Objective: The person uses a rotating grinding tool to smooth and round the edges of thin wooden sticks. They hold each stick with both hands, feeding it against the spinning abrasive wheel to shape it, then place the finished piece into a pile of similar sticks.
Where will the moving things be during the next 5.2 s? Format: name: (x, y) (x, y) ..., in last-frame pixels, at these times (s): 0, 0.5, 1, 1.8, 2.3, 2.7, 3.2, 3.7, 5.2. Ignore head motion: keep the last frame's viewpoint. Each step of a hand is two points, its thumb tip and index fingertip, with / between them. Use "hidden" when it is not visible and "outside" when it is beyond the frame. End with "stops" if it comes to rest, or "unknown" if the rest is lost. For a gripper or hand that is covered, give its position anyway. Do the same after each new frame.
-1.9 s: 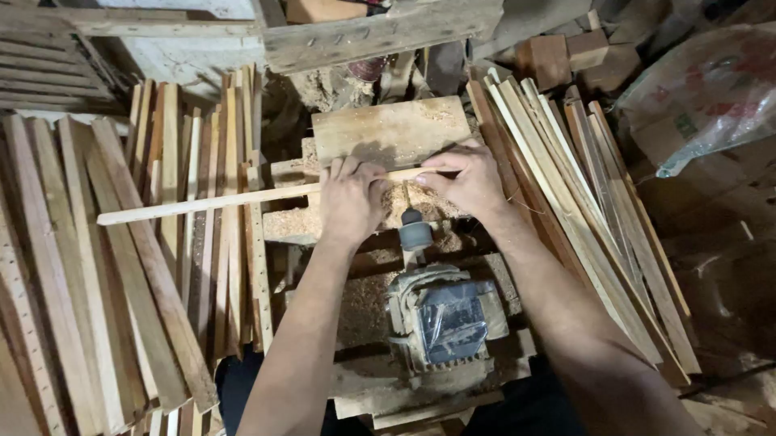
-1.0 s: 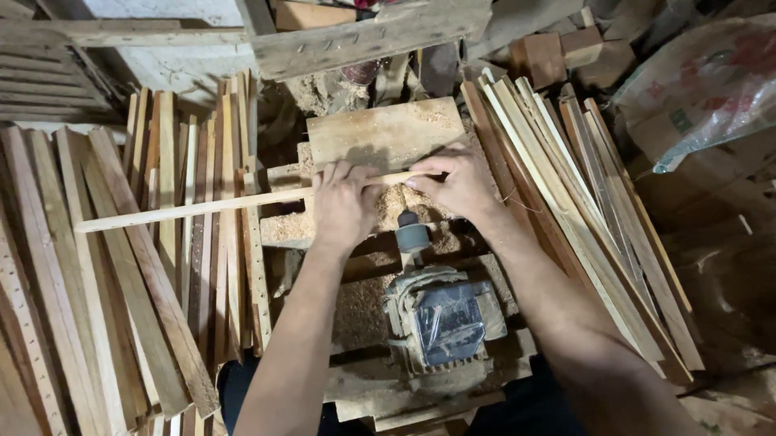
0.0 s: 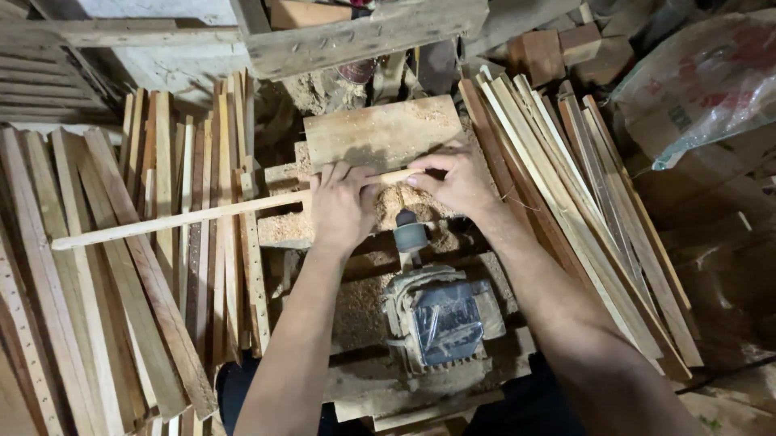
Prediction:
pale thin wooden stick: (242, 207) (240, 215) (227, 213) (227, 215) (244, 208) (246, 248) (226, 300) (50, 325) hidden
left hand: (377, 190)/(374, 179) (373, 191)/(374, 186) (383, 188)/(380, 179) (379, 193)/(378, 184) (350, 191)/(337, 175) (274, 236)/(273, 229) (200, 243)/(204, 244) (19, 302)/(46, 287) (616, 235)/(595, 219)
right hand: (411, 180)/(411, 167) (414, 185)/(414, 173) (405, 184)/(406, 172) (406, 191)/(409, 175) (409, 180)/(411, 164) (401, 185)/(403, 163) (215, 361)/(231, 352) (89, 369)/(109, 359) (595, 198)/(599, 190)

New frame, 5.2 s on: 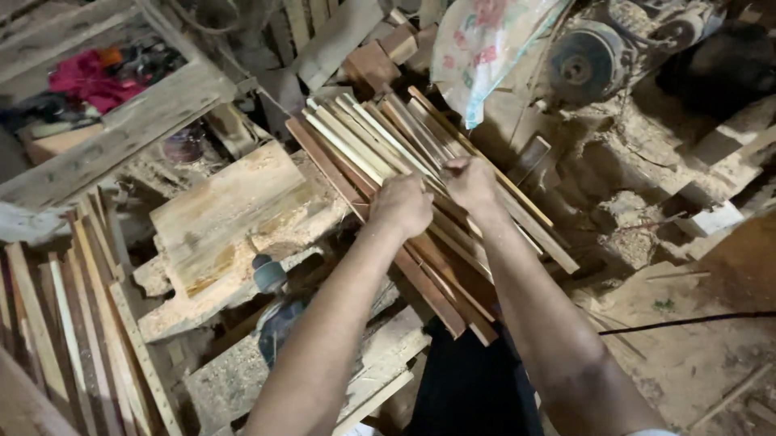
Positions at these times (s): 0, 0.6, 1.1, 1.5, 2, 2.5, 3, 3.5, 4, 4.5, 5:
dark brown thin wooden stick: (458, 177) (466, 177) (460, 170) (388, 168) (330, 185) (317, 182) (322, 177) stops
left hand: (433, 200)/(422, 192) (451, 199)/(442, 193) (450, 198)/(442, 190) (349, 186)/(336, 173) (233, 231)/(225, 224) (232, 243)/(226, 235) (238, 242)/(235, 232) (235, 242)/(231, 234) stops
right hand: (441, 169)/(443, 161) (457, 187)/(460, 183) (462, 180)/(463, 176) (397, 175)/(393, 160) (319, 196)/(315, 186) (300, 214)/(293, 194) (276, 218)/(273, 204) (273, 221)/(275, 208) (279, 221)/(279, 208) (280, 222)/(281, 207) (272, 221)/(277, 210)

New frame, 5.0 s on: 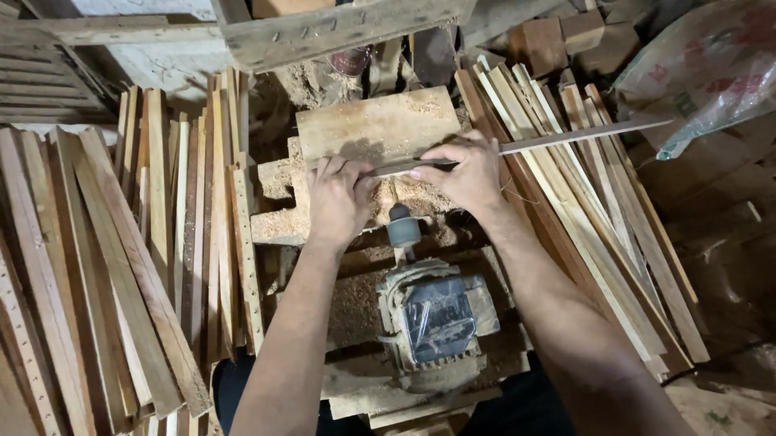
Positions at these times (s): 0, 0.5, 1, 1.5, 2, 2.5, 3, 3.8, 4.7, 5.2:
dark brown thin wooden stick: (500, 149) (497, 152) (485, 151) (481, 152) (474, 151) (474, 153) (465, 149) (462, 157) (450, 157) (440, 157)
left hand: (371, 183)/(370, 174) (370, 186)/(371, 179) (371, 185)/(370, 174) (370, 185)/(368, 177) (362, 184)/(365, 174) (371, 184)/(369, 175) (361, 178)/(363, 171) (370, 185)/(366, 178) (366, 186)/(361, 177) (352, 184)/(354, 173)

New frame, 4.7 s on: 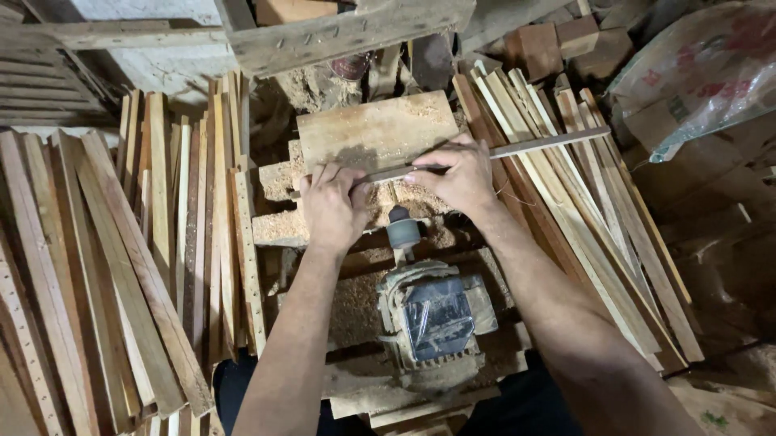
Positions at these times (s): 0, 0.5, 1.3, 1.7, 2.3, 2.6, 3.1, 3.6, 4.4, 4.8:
dark brown thin wooden stick: (450, 161) (439, 162) (436, 167) (423, 165) (420, 169) (413, 168) (406, 170) (404, 172) (388, 174) (388, 174)

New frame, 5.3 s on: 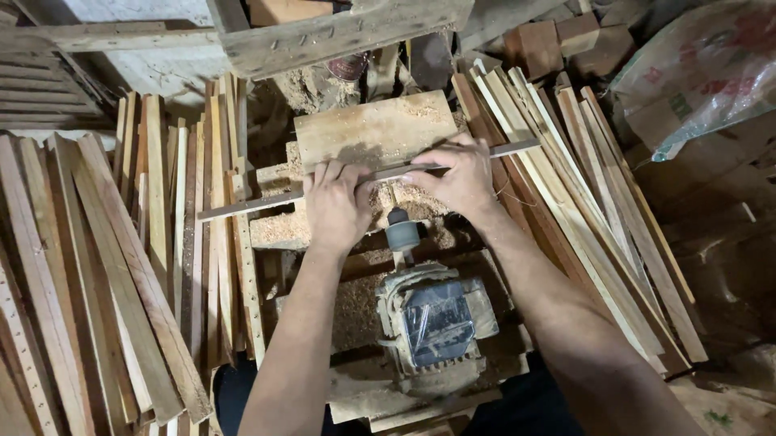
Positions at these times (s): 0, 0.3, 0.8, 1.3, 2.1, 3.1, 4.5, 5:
dark brown thin wooden stick: (369, 178) (368, 181) (355, 179) (351, 184) (347, 195) (347, 195) (347, 176) (343, 186)
left hand: (370, 187)/(366, 175) (369, 191)/(365, 182) (353, 184)/(353, 176) (368, 188)/(366, 180) (376, 146)/(361, 148) (367, 12)/outside (364, 179)/(356, 174) (372, 99)/(352, 23)
right hand: (407, 174)/(415, 164) (404, 178)/(414, 168) (406, 175)/(417, 161) (407, 176)/(416, 166) (400, 126)/(398, 90) outside (380, 255)/(409, 240) (394, 18)/outside

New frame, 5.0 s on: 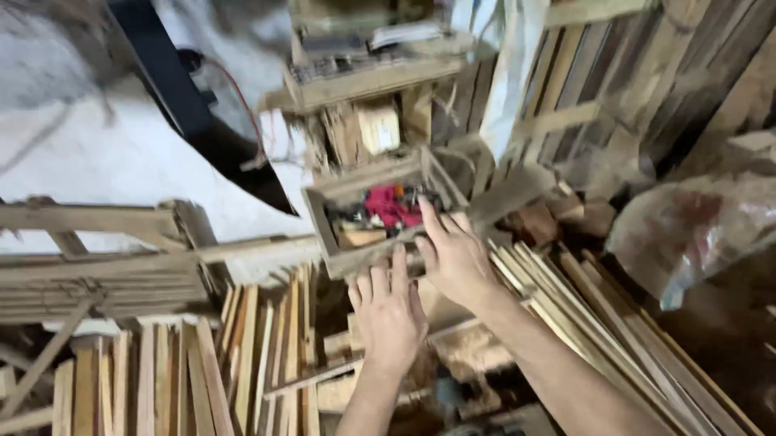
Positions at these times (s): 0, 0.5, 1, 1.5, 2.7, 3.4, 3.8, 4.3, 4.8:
dark brown thin wooden stick: (400, 346) (400, 346) (400, 346) (392, 340) (386, 351) (374, 354) (374, 356) (365, 356) (362, 361)
left hand: (411, 284)/(397, 246) (392, 239)/(388, 187) (412, 288)/(410, 272) (403, 345)/(399, 337) (412, 351)/(409, 344) stops
right hand: (420, 239)/(422, 196) (389, 187)/(387, 150) (412, 258)/(407, 246) (448, 335)/(448, 319) (443, 338)/(448, 330) stops

